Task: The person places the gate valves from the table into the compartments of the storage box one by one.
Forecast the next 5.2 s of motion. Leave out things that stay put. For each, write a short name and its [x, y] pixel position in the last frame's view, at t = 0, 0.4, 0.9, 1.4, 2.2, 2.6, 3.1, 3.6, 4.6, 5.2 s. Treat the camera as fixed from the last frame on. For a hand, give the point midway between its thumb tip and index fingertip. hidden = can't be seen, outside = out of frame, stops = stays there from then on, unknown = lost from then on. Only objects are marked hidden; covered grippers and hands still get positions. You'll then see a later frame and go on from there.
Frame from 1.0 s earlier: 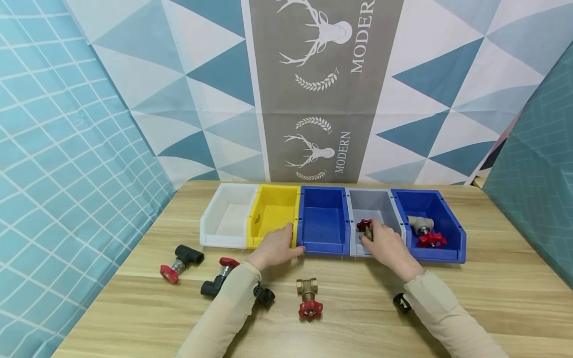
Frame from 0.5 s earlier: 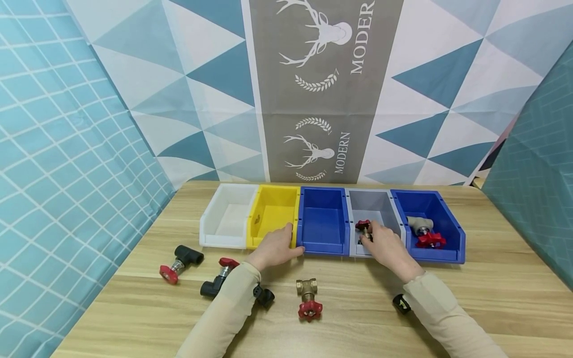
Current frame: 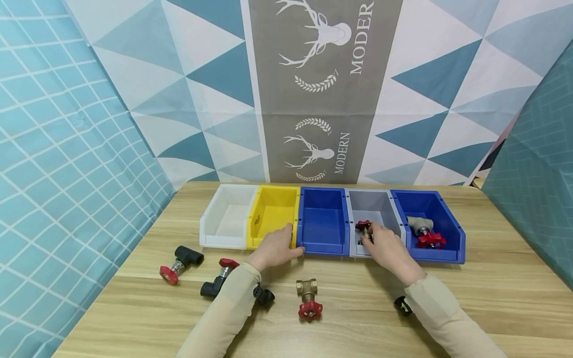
right hand: [363, 237] [361, 237] [349, 243] [336, 251] [317, 271] [309, 283] [302, 301] [300, 312] [300, 320] [302, 323]

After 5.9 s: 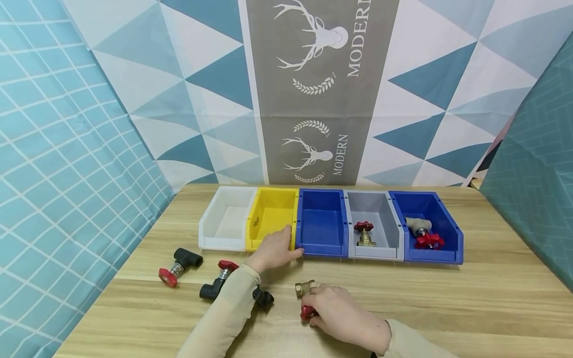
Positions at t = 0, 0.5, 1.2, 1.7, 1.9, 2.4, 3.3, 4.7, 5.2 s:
brass gate valve with red handwheel: [307, 299] [309, 297] [312, 295] [313, 289] [314, 288] [318, 275] [321, 249] [320, 232] [318, 232]
right hand: [304, 324] [309, 320] [312, 306] [314, 302] [316, 301] [319, 288] [317, 261] [312, 235] [311, 232]

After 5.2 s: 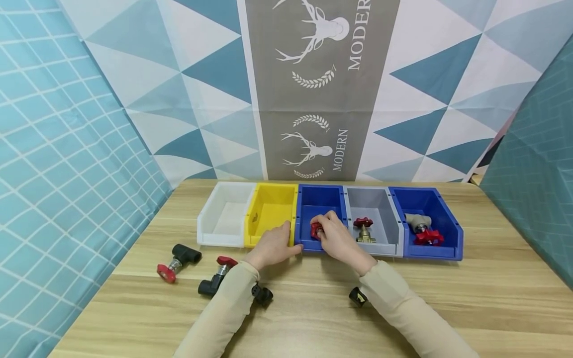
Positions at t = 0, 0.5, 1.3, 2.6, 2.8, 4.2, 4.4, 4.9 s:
left hand: [293, 240] [293, 239] [292, 238] [292, 240] [292, 239] [279, 230] [284, 228] [261, 241]
right hand: [310, 229] [310, 228] [309, 230] [307, 236] [304, 233] [292, 225] stops

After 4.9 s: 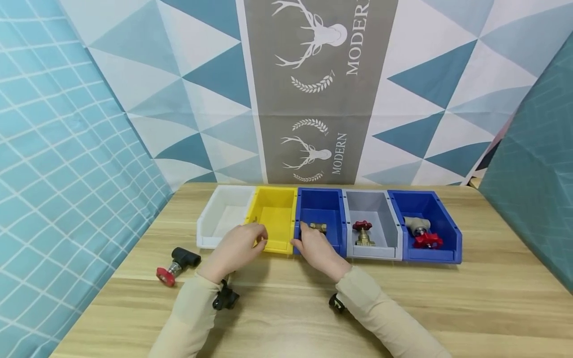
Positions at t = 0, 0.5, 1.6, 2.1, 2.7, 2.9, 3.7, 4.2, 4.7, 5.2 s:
black gate valve with red handwheel: [219, 281] [219, 281] [219, 281] [230, 283] [232, 279] [232, 278] [236, 273] [242, 272] [245, 272] [250, 266]
left hand: [260, 243] [234, 266] [223, 283] [230, 288] [230, 296] [231, 294] [234, 289] [238, 283] [242, 284] [250, 271]

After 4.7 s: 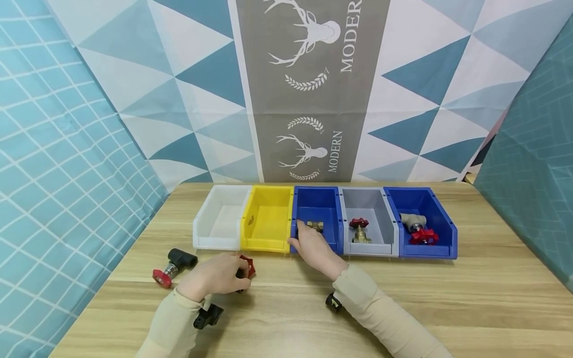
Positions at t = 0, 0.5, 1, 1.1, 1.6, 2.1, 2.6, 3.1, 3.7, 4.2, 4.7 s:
black gate valve with red handwheel: [240, 271] [245, 266] [246, 262] [243, 259] [245, 233] [257, 225] [266, 220] [270, 219] [272, 223] stops
left hand: [239, 284] [247, 271] [246, 265] [245, 261] [246, 239] [258, 229] [267, 225] [271, 224] [274, 229] [277, 231] [278, 233]

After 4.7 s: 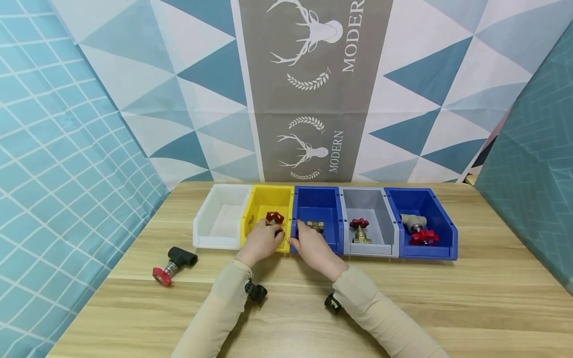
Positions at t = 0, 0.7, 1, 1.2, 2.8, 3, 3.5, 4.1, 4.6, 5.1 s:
left hand: [278, 233] [278, 233] [278, 235] [278, 236] [185, 251] [172, 258] [168, 262] [166, 266] [165, 266] [165, 261]

